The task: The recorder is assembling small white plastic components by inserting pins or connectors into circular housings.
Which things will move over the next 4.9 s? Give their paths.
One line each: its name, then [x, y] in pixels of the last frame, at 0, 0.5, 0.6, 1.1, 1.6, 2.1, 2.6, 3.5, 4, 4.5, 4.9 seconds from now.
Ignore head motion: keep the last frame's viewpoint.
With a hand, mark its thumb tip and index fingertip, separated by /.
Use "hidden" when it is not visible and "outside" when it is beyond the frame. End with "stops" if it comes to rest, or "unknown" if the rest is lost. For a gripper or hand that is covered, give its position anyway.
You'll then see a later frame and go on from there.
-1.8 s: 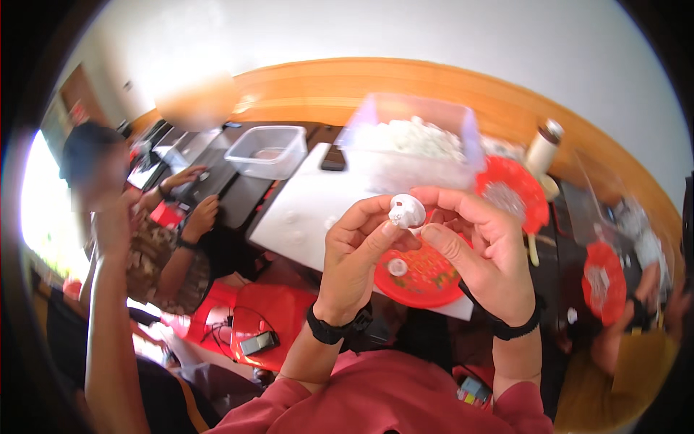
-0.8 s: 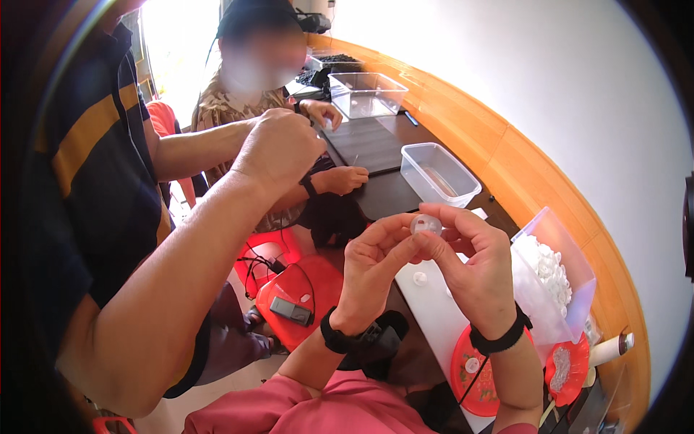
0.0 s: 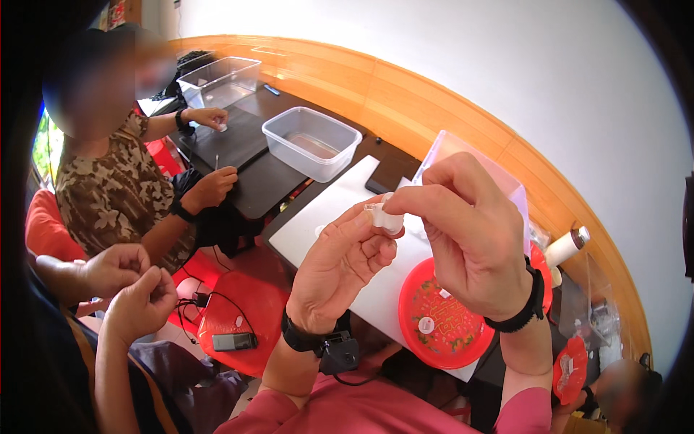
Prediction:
white round plastic housing with LED: [386, 216] [380, 220] [372, 219] [367, 216] [361, 213] [364, 220] [338, 216] [312, 238] [312, 238] [312, 238] hidden
white round plastic housing: [426, 324] [426, 324] [426, 324] [426, 324] [426, 324] [426, 324] [426, 324] [426, 324] [426, 324] [426, 324] [423, 341]
left hand: [358, 214]/[386, 196] [351, 215]/[378, 198] [344, 215]/[372, 199] [340, 215]/[364, 197] [354, 234]/[346, 196] [356, 240]/[347, 203] [329, 219]/[331, 206] [366, 265]/[365, 248] [363, 255]/[362, 245] [424, 324]/[427, 307] [424, 328]/[425, 322]
right hand: [435, 213]/[401, 203] [418, 202]/[381, 201] [418, 202]/[383, 202] [421, 195]/[385, 193] [371, 244]/[383, 205] [375, 245]/[381, 216] [418, 245]/[430, 207] [513, 346]/[518, 331] [501, 356]/[505, 345] [489, 356]/[488, 346] [477, 351]/[477, 342]

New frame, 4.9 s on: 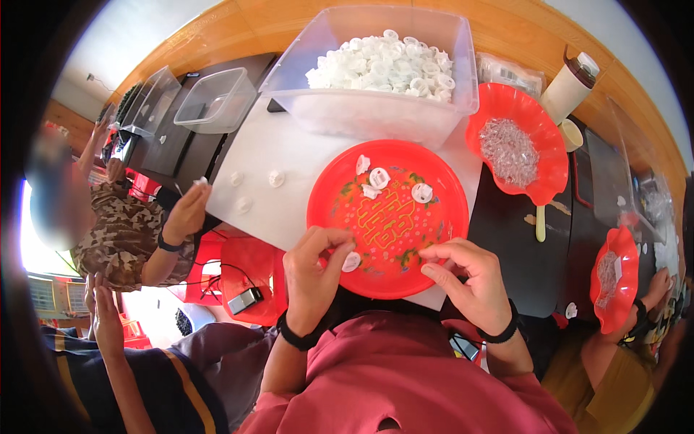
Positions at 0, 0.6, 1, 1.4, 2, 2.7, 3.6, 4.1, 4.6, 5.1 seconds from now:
white round plastic housing: [350, 261] [357, 263] [344, 249] [336, 240] [339, 240] [347, 239] [369, 218] [332, 211] [317, 187] [332, 130]
bunch of clear LED pins: hidden hidden hidden hidden [520, 137] [421, 217] stops
clear LED with metal leads: hidden hidden hidden hidden hidden [434, 194] [383, 210] [353, 190] [334, 169] [372, 96]
left hand: [348, 245]/[345, 238] [354, 260]/[355, 247] [341, 247]/[343, 243] [337, 236]/[342, 228] [339, 234]/[351, 224] [347, 231]/[362, 222] [383, 213]/[386, 199] [335, 191]/[346, 191] [324, 168]/[334, 167] [324, 124]/[357, 109]
right hand: [427, 269]/[427, 254] [452, 195]/[454, 188] [471, 63]/[485, 62] [497, 145]/[500, 119] [517, 135]/[518, 132] [447, 199]/[441, 200] [392, 208]/[375, 162] [364, 202]/[352, 172] [346, 176]/[336, 159] [391, 103]/[384, 91]

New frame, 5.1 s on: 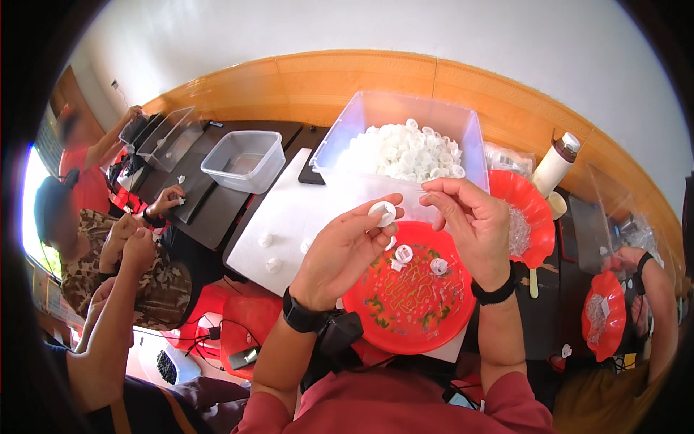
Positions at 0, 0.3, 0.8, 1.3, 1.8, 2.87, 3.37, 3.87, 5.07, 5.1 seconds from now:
white round plastic housing: [382, 214] [409, 185] [465, 173] [465, 161] [457, 161] [464, 169] [445, 169] [446, 192] [482, 180] [481, 178]
clear LED with metal leads: [421, 192] [430, 188] [454, 177] [476, 167] [478, 165] [475, 178] [456, 167] hidden [489, 170] [489, 168]
left hand: [379, 209]/[398, 198] [407, 184]/[409, 173] [452, 177]/[463, 157] [449, 146]/[471, 148] [441, 141]/[463, 144] [450, 164]/[465, 164] [447, 159]/[460, 158] [459, 190]/[469, 181] [466, 180]/[474, 170] [466, 179]/[475, 170]
right hand: [435, 199]/[430, 189] [443, 197]/[436, 187] [484, 177]/[480, 165] [483, 176]/[481, 163] [485, 177]/[486, 164] [482, 175]/[478, 166] [477, 172]/[478, 167] [474, 192]/[463, 190] [493, 173]/[493, 164] [493, 174]/[493, 163]

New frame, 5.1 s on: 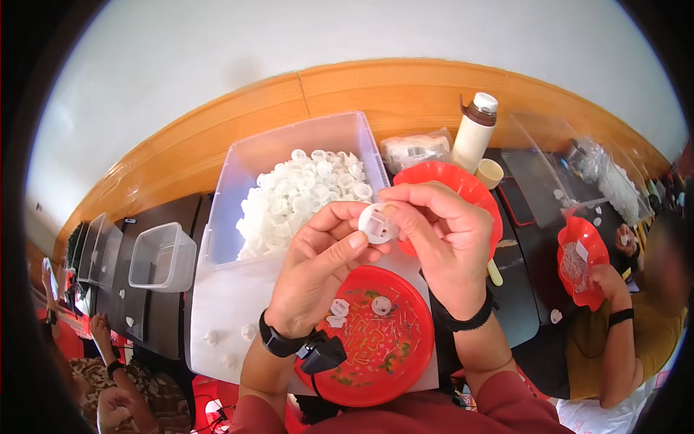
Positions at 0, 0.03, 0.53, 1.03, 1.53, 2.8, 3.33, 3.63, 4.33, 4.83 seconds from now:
white round plastic housing: [378, 224] [378, 222] [358, 210] [352, 203] [356, 208] [356, 231] [351, 226] [352, 227] [355, 216] [366, 223]
clear LED with metal leads: [384, 207] [383, 206] [389, 199] [385, 200] [368, 213] [356, 212] [364, 210] [365, 209] [381, 197] [372, 207]
left hand: [358, 235]/[368, 209] [358, 233]/[368, 209] [331, 217]/[350, 192] [327, 214]/[339, 192] [350, 227]/[343, 191] [342, 215]/[350, 208] [341, 213]/[345, 208] [343, 214]/[349, 208] [327, 215]/[353, 188] [370, 248]/[353, 198]
right hand: [390, 210]/[386, 197] [391, 211]/[386, 196] [400, 203]/[396, 189] [399, 203]/[393, 192] [381, 212]/[372, 205] [380, 218]/[372, 202] [379, 215]/[382, 202] [378, 219]/[377, 210] [398, 207]/[397, 198] [393, 208]/[380, 208]

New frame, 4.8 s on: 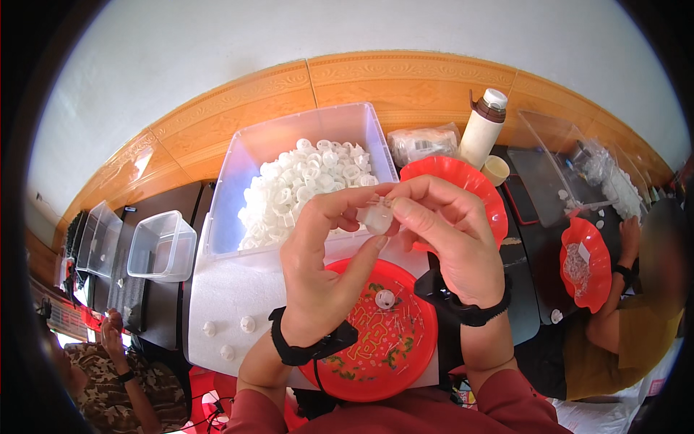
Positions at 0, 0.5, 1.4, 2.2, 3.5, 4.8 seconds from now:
white round plastic housing: [375, 216] [369, 202] [361, 199] [388, 226] [384, 208] [354, 191]
clear LED with metal leads: [383, 200] [378, 196] [378, 191] [379, 188] [399, 177] [385, 189]
left hand: [378, 241]/[364, 189] [358, 211]/[342, 171] [335, 202]/[346, 186] [368, 225]/[374, 193] [359, 214]/[372, 208] [330, 199]/[336, 173]
right hand: [405, 201]/[390, 200] [387, 204]/[383, 191] [394, 198]/[390, 187] [392, 193]/[390, 191] [407, 183]/[407, 178] [404, 193]/[406, 184]

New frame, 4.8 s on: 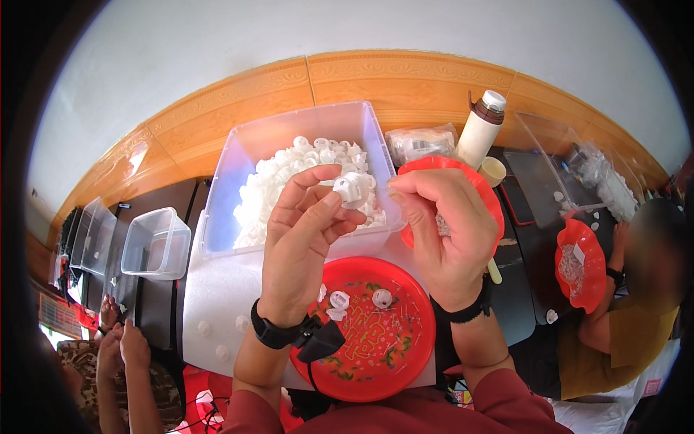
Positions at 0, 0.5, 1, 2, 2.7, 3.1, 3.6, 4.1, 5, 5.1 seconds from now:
white round plastic housing: [352, 190] [362, 209] [356, 214] [356, 199] [354, 195] [357, 198] [345, 199] [325, 288] outside outside
clear LED with metal leads: [385, 188] [371, 193] [365, 200] [386, 189] [382, 188] [383, 190] [400, 187] [407, 306] outside outside
left hand: [328, 197]/[335, 171] [343, 204]/[356, 190] [341, 202]/[347, 197] [347, 205]/[346, 175] [351, 213]/[339, 173] [351, 217]/[340, 173] [338, 218]/[325, 173] [320, 324]/[286, 252] outside/[366, 430] outside/[378, 430]
right hand: [404, 192]/[406, 183] [394, 198]/[394, 188] [384, 208]/[385, 195] [402, 197]/[402, 188] [400, 195]/[403, 187] [399, 199]/[403, 193] [418, 197]/[421, 187] [422, 318]/[438, 314] outside outside

